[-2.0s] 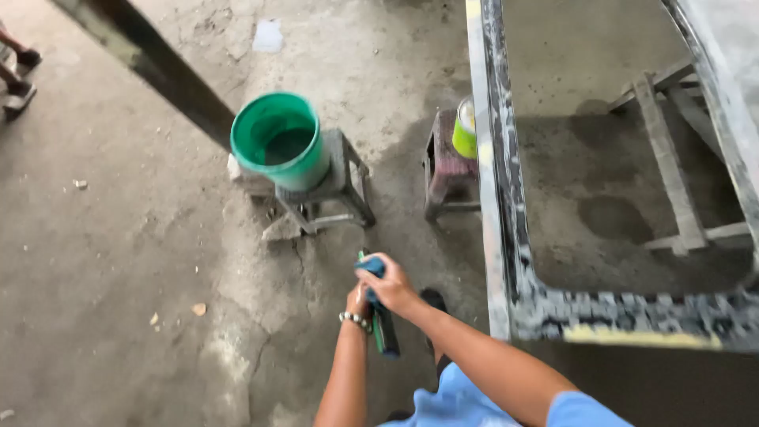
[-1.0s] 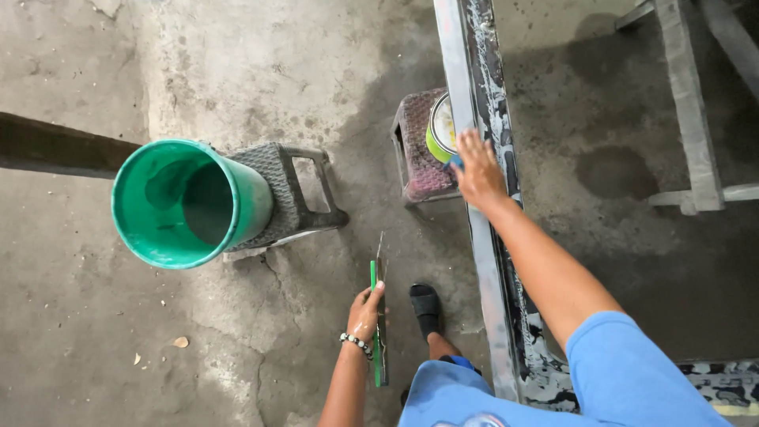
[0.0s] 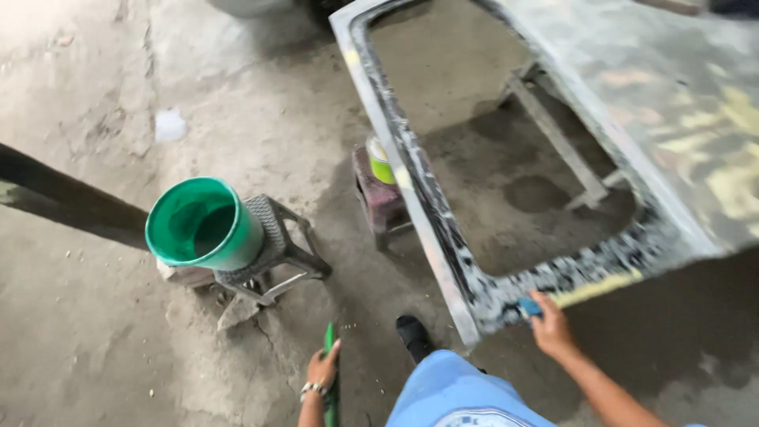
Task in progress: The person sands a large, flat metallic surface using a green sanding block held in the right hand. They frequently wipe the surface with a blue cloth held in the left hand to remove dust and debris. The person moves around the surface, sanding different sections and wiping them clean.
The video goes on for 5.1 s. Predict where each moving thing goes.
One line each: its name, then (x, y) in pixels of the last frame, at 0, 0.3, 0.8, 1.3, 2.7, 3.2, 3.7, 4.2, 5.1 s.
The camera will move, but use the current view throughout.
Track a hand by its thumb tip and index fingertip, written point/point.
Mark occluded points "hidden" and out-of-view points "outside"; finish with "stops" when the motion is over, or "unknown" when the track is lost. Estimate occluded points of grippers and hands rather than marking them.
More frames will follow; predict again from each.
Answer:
green sanding block with dark sandpaper: (331, 377) (303, 399) (479, 343) (690, 331) outside outside outside outside outside
blue cloth: (530, 307) (587, 342) (566, 331) outside outside stops
left hand: (338, 342)/(323, 348) (319, 386)/(303, 406) (506, 317)/(481, 317) (707, 294)/(665, 290) outside outside outside outside outside
right hand: (534, 317)/(530, 293) (587, 325)/(588, 319) (567, 331)/(572, 308) outside outside outside outside outside outside

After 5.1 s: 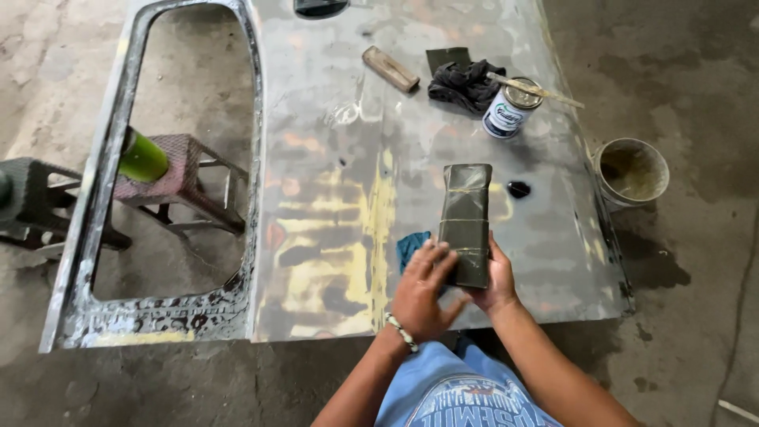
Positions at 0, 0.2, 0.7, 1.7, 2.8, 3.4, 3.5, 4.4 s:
green sanding block with dark sandpaper: (465, 227) (460, 230) (444, 250) (423, 262) (508, 276) (560, 252) (569, 242) (552, 250)
blue cloth: (412, 249) (412, 249) (412, 249) (412, 249) (412, 249) (431, 243) (425, 241) (454, 265)
left hand: (465, 296)/(454, 252) (466, 302)/(463, 259) (447, 308)/(453, 271) (415, 252)/(405, 239) (481, 248)/(458, 218) (443, 242)/(410, 217) (435, 246)/(410, 225) (475, 270)/(467, 235)
right hand: (490, 232)/(459, 229) (486, 233)/(454, 232) (471, 250)/(452, 250) (419, 297)/(446, 266) (501, 276)/(489, 240) (543, 228)/(537, 214) (553, 220)/(545, 207) (523, 240)/(520, 211)

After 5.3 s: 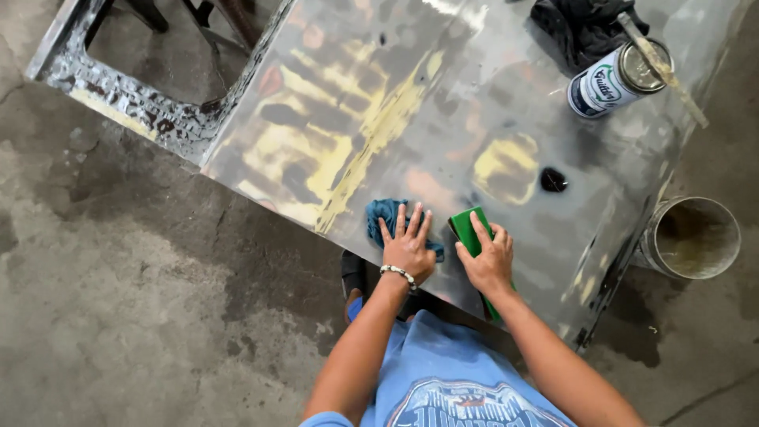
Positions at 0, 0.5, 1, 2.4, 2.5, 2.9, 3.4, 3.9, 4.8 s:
green sanding block with dark sandpaper: (482, 262) (481, 261) (480, 238) (478, 238) (485, 252) (481, 234) (499, 250) (578, 318) (536, 312)
blue cloth: (397, 228) (401, 227) (392, 233) (393, 234) (393, 231) (394, 233) (395, 234) (415, 225) (388, 224)
left hand: (427, 254)/(431, 215) (430, 240)/(424, 221) (424, 240)/(415, 213) (426, 241)/(413, 213) (427, 240)/(413, 211) (426, 243)/(413, 212) (444, 236)/(428, 213) (427, 221)/(383, 198) (396, 228)/(372, 203)
right hand: (458, 246)/(474, 213) (452, 247)/(473, 216) (445, 234)/(445, 205) (442, 230)/(439, 207) (447, 243)/(441, 218) (444, 230)/(439, 206) (483, 220)/(493, 195) (567, 281)/(583, 256) (528, 273)/(540, 248)

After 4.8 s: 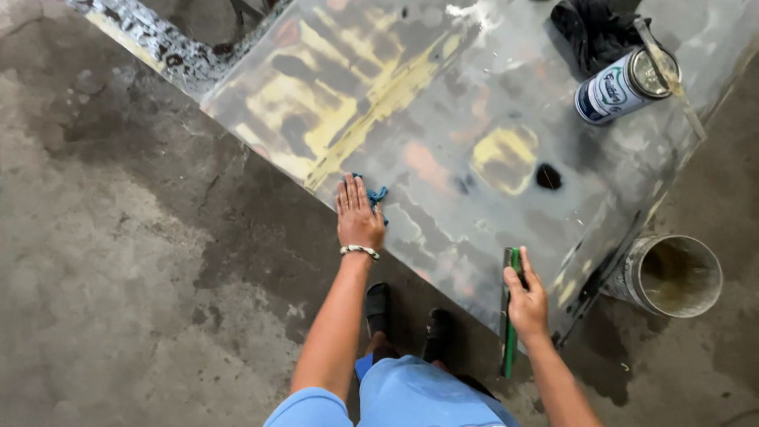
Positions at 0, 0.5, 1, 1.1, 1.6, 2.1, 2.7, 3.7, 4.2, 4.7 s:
green sanding block with dark sandpaper: (511, 312) (524, 301) (512, 298) (507, 289) (476, 286) (480, 284) (540, 284) (498, 199) (493, 224) (502, 241)
blue cloth: (372, 197) (461, 262) (465, 273) (467, 281) (480, 324) (480, 324) (508, 296) (478, 189) (464, 140) (425, 169)
left hand: (381, 207)/(360, 176) (457, 268)/(443, 238) (463, 280)/(447, 254) (514, 317)/(503, 290) (411, 262)/(380, 246) (398, 242)/(362, 227) (510, 314)/(508, 276) (467, 264)/(485, 233) (463, 166)/(465, 142) (416, 176)/(423, 146)
right hand: (509, 270)/(524, 248) (512, 266)/(522, 239) (499, 264)/(506, 237) (492, 256)/(498, 228) (453, 261)/(455, 230) (452, 261)/(453, 232) (522, 250)/(532, 222) (498, 173)/(519, 148) (501, 195)/(522, 177) (507, 209)/(527, 191)

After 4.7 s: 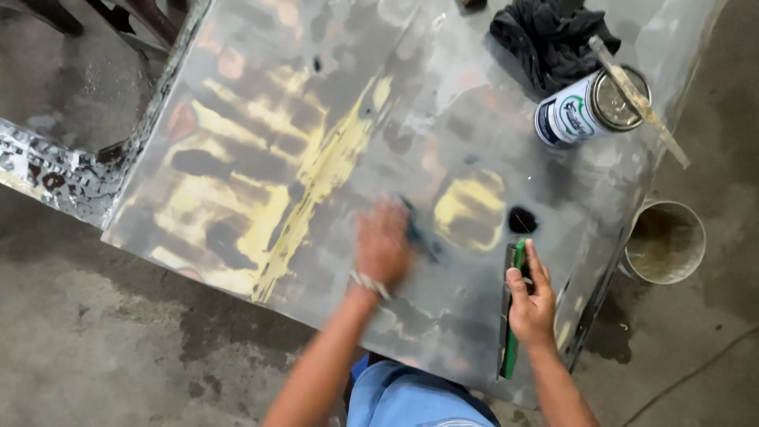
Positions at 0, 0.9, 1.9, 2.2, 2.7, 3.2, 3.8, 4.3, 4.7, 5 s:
green sanding block with dark sandpaper: (512, 310) (515, 289) (475, 226) (484, 223) (506, 225) (503, 219) (512, 217) (508, 213) (499, 220) (414, 284)
blue cloth: (410, 228) (490, 282) (436, 217) (432, 217) (439, 234) (439, 234) (439, 234) (461, 255) (422, 241) (419, 191)
left hand: (401, 239)/(402, 205) (432, 216)/(403, 180) (431, 195)/(407, 160) (442, 202)/(406, 160) (435, 203)/(411, 167) (449, 200)/(416, 159) (444, 273)/(430, 236) (455, 284)/(456, 255) (402, 251)/(409, 236) (419, 195)/(418, 180)
right hand: (512, 271)/(530, 242) (516, 258)/(527, 228) (499, 188)/(478, 175) (507, 173)/(482, 162) (544, 186)/(508, 172) (536, 182)/(499, 170) (547, 175)/(510, 162) (547, 174)/(499, 166) (536, 183)/(482, 176) (407, 210)/(397, 218)

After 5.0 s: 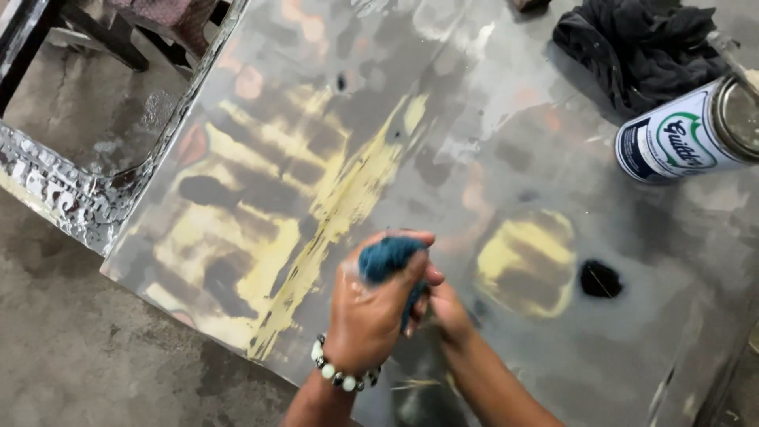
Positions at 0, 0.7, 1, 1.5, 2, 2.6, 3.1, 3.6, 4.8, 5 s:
green sanding block with dark sandpaper: (421, 374) (462, 240) (524, 290) (538, 282) (561, 312) (699, 395) (609, 373) (672, 377) (503, 262) (495, 251)
blue cloth: (393, 264) (354, 204) (287, 293) (321, 282) (464, 185) (538, 352) (419, 219) (595, 377) (446, 338) (446, 338)
left hand: (422, 260)/(425, 239) (389, 228)/(373, 178) (301, 341)/(293, 286) (301, 286)/(224, 254) (483, 229)/(471, 178) (521, 344)/(529, 330) (428, 228)/(412, 186) outside/(606, 399) (449, 281)/(433, 231) (419, 252)/(401, 205)
right hand: (423, 272)/(409, 281) (477, 180)/(459, 173) (576, 236)/(511, 228) (592, 234)/(530, 216) (628, 270)/(550, 247) (735, 358)/(677, 332) (686, 332)/(595, 296) outside/(662, 305) (454, 248)/(463, 204) (442, 236)/(450, 194)

